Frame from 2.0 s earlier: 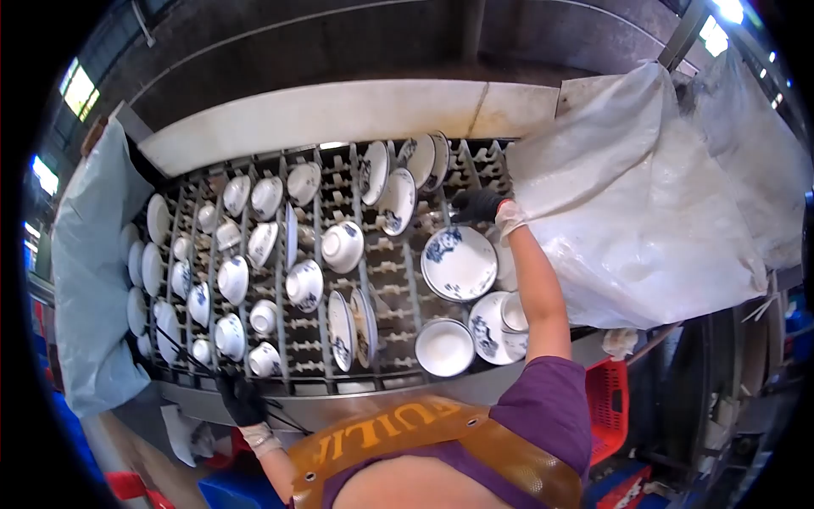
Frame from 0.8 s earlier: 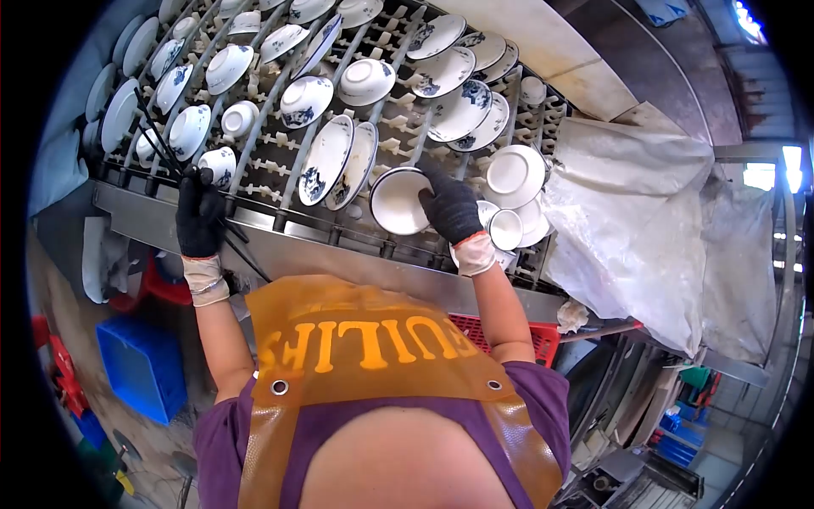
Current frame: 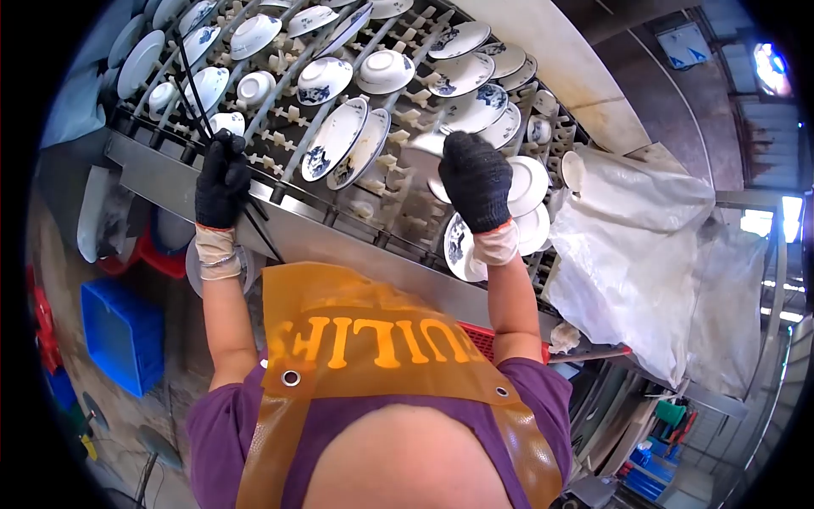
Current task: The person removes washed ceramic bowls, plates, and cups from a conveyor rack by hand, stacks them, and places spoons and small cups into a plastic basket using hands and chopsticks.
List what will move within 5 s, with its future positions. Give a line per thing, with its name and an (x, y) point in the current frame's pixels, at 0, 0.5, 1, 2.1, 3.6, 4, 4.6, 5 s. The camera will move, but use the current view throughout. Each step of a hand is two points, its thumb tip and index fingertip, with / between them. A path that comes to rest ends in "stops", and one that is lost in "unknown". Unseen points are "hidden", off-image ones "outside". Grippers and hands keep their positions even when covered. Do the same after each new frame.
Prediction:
black chopsticks: (219, 155) (233, 161) (250, 168) (269, 214) (315, 232) (404, 239) (511, 248) (515, 240)
blue-patterned bowl: (426, 155) (404, 150) stops
blue-patterned bowl: (443, 185) (459, 170) (443, 186) stops
small patterned bowl: (572, 172) (572, 172) (579, 169) (517, 108) stops
white ceramic spoon: hidden hidden hidden hidden (608, 140) (590, 317) hidden hidden
small patterned bowl: hidden hidden hidden (551, 200) (551, 200) (551, 200) (557, 172) (554, 170)
white ceramic plate: (524, 186) (524, 186) (524, 186) (524, 186) (524, 186) (524, 186) (524, 186) (530, 217)
left hand: (216, 146)/(237, 144) (228, 154)/(244, 144) (246, 161)/(261, 151) (260, 209)/(280, 203) (309, 234)/(326, 215) (427, 249)/(428, 238) (501, 265)/(496, 252) (501, 261)/(501, 248)
right hand: (446, 160)/(446, 155) (441, 201)/(449, 174) (532, 180)/(564, 158) (540, 135)/(541, 134) (602, 141)/(608, 143) (595, 320)/(598, 309) (565, 187)/(568, 179) (545, 221)/(553, 189)

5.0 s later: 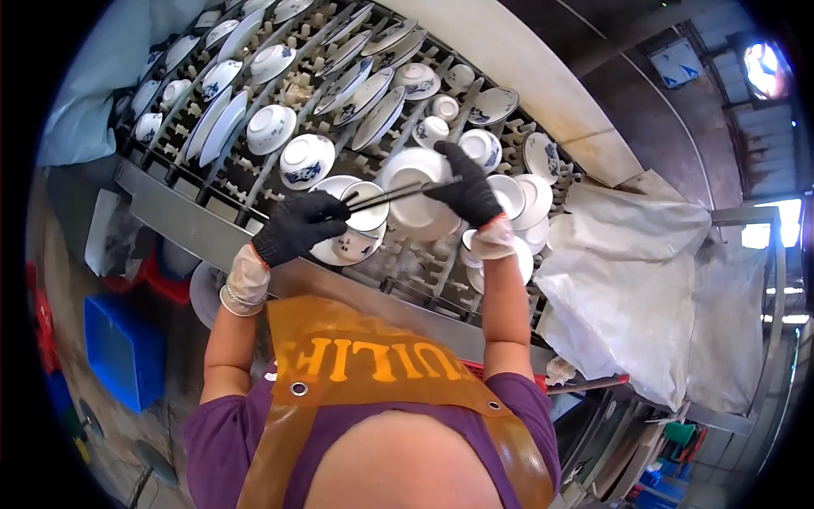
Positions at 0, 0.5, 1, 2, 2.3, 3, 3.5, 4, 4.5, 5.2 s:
black chopsticks: (362, 205) (327, 187) (337, 219) (359, 246) (345, 173) (275, 238) (280, 267) (310, 269) (316, 277) (346, 289)
white ceramic plate: (420, 191) (401, 128) stops
white ceramic cup: (364, 206) (366, 207) (402, 191) stops
blue-patterned plate: (341, 221) (341, 221) (341, 221) (340, 213) (348, 197) (346, 187) stops
small ceramic cup: (448, 219) (446, 219) (444, 219) (433, 234) stops
small patterned bowl: (505, 197) (505, 197) (505, 197) (504, 189) (465, 184) stops
blue-patterned dish: (533, 200) (533, 200) (533, 200) (533, 200) (536, 199) (535, 170) (510, 160) stops
blue-patterned dish: (542, 157) (542, 157) (542, 157) (542, 157) (542, 157) (542, 157) (530, 158) (530, 156) (521, 123) (521, 123)
left hand: (341, 230)/(344, 216) (310, 238)/(314, 223) (312, 245)/(315, 229) (366, 259)/(367, 234) (358, 204)/(354, 187) (279, 231)/(283, 211) (267, 256)/(288, 270) (294, 266)/(319, 276) (302, 274)/(323, 285) (337, 286)/(355, 299)
right hand: (426, 188)/(436, 148) (374, 200)/(377, 180) (449, 215)/(454, 195) (485, 192)/(491, 176) (497, 187)/(510, 175) (544, 188)/(554, 165) (540, 152)/(553, 143) (545, 156)/(542, 155) (545, 147)/(549, 142) (537, 208)/(537, 190)

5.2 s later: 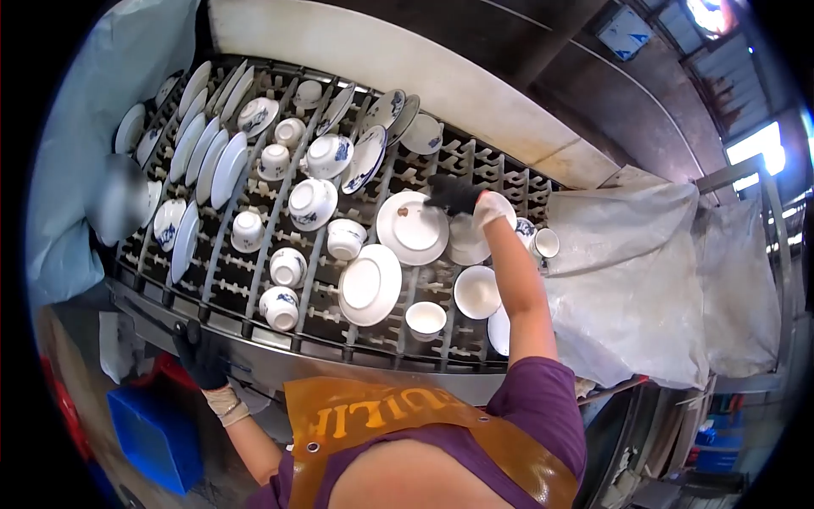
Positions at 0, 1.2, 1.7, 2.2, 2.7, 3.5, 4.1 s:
black chopsticks: (184, 333) (306, 283) (281, 283) (336, 294) (366, 317) (419, 347) (400, 332)
blue-patterned plate: (412, 228) (406, 193) stops
blue-patterned plate: (369, 284) (384, 277) (391, 273) stops
blue-patterned bowl: (477, 291) (477, 291) (477, 291) (451, 302) (445, 277) stops
blue-patterned dish: hidden (474, 234) (474, 234) (474, 234) (463, 214) (448, 207) (448, 207)
small ceramic cup: (546, 243) (546, 243) (546, 243) (546, 243) (546, 243) (539, 239) (510, 203)
left hand: (177, 331)/(193, 342) (310, 306)/(313, 288) (291, 315)/(271, 281) (348, 339)/(330, 298) (377, 342)/(363, 321) (430, 353)/(427, 339) (418, 339)/(417, 332)
right hand: (433, 204)/(431, 183) (408, 295)/(396, 282) (425, 322)/(429, 299) (471, 302)/(482, 279) (481, 227)/(478, 210) (536, 233)/(544, 221) (530, 227)/(531, 219)

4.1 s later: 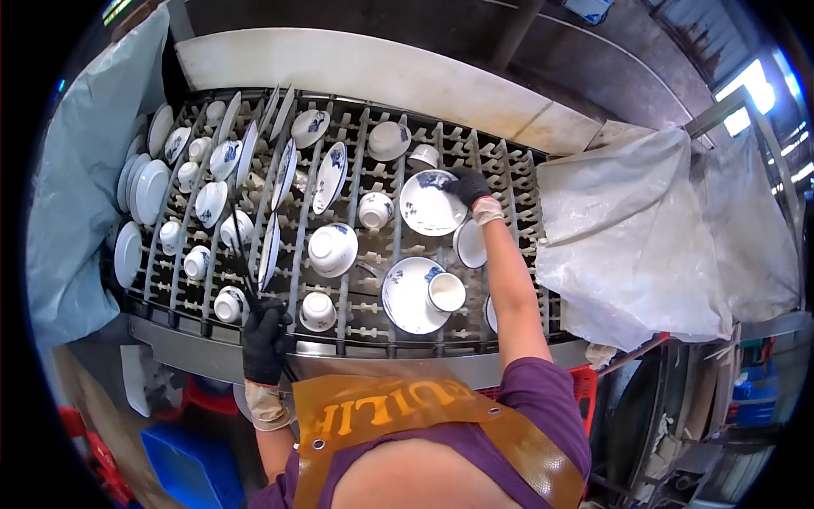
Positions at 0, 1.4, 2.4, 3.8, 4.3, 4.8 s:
black chopsticks: (254, 303) (408, 322) (413, 271) (587, 388) (556, 440) hidden
blue-patterned dish: (432, 202) (402, 186) (402, 186) hidden hidden hidden
small patterned bowl: (472, 242) (454, 204) (430, 210) stops
blue-patterned plate: (415, 295) (415, 295) (428, 278) hidden hidden hidden
blue-patterned bowl: (492, 313) (492, 313) (509, 307) (469, 305) stops
left hand: (273, 311)/(278, 305) (399, 337)/(400, 323) (435, 281)/(426, 274) (572, 407)/(572, 402) (542, 378)/(549, 367) (533, 376)/(547, 365)
right hand: (443, 182)/(447, 173) (444, 249)/(446, 233) (518, 321)/(518, 315) (556, 418)/(550, 409) (558, 436)/(559, 434) (644, 423)/(644, 419)

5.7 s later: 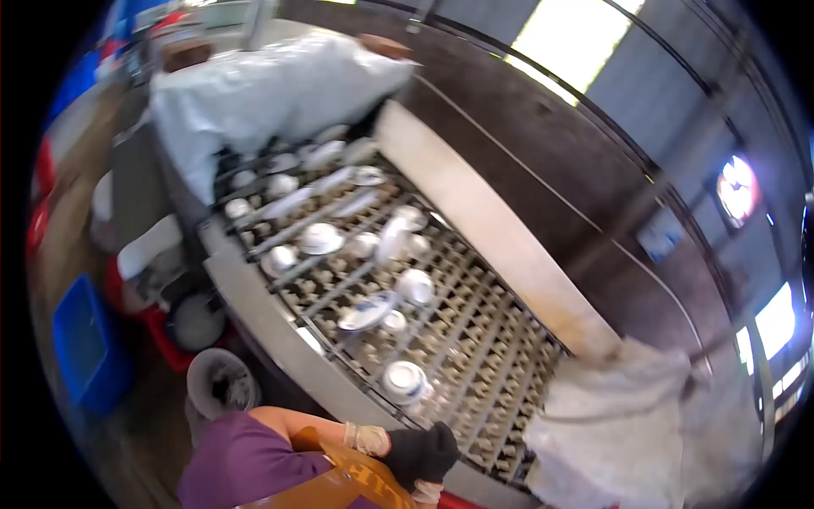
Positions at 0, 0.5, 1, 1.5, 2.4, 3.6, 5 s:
small ceramic cup: hidden hidden hidden hidden (546, 467) (538, 464) (505, 448)
left hand: (426, 459)/(432, 446) (433, 461)/(429, 453) (446, 464)/(442, 457) (445, 455)/(440, 448) (457, 468)/(466, 463) (476, 474)/(479, 469) (495, 485)/(496, 479)
right hand: (435, 432)/(438, 426) (450, 416)/(448, 411) (462, 423)/(459, 418) (458, 428)/(453, 424) (462, 437)/(464, 430) (518, 464)/(533, 452) (554, 467)/(565, 460)

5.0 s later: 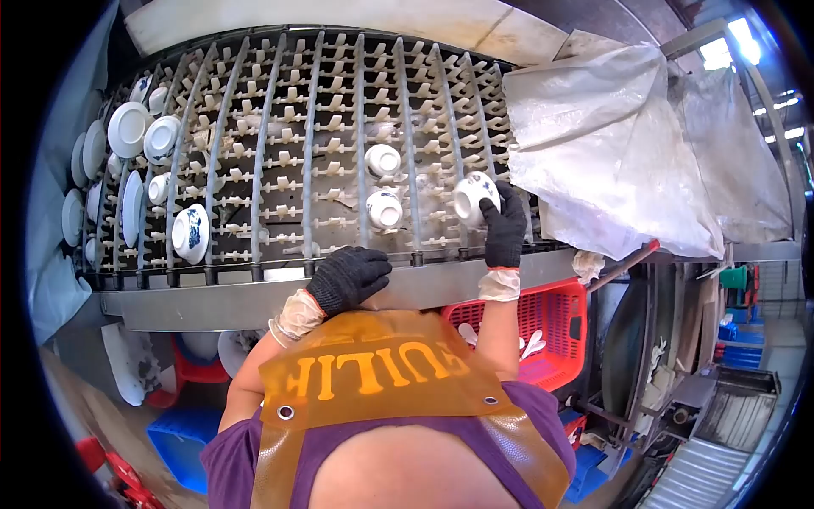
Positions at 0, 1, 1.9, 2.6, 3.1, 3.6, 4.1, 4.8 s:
blue-patterned bowl: (476, 200) (442, 194) (448, 199) stops
small patterned bowl: hidden hidden (557, 207) (560, 209) (519, 201) (531, 207) stops
left hand: (383, 282)/(385, 270) (416, 281)/(417, 267) (439, 274)/(440, 263) (458, 272)/(459, 260) (472, 271)/(472, 260) (501, 271)/(507, 260) (510, 264)/(514, 253) (509, 270)/(513, 258)
right hand: (480, 202)/(494, 184) (435, 214)/(445, 194) (516, 152)/(529, 137) (531, 199)/(545, 185) (532, 198)/(545, 185) (466, 300)/(463, 288) (481, 285)/(480, 273) (511, 283)/(508, 272)

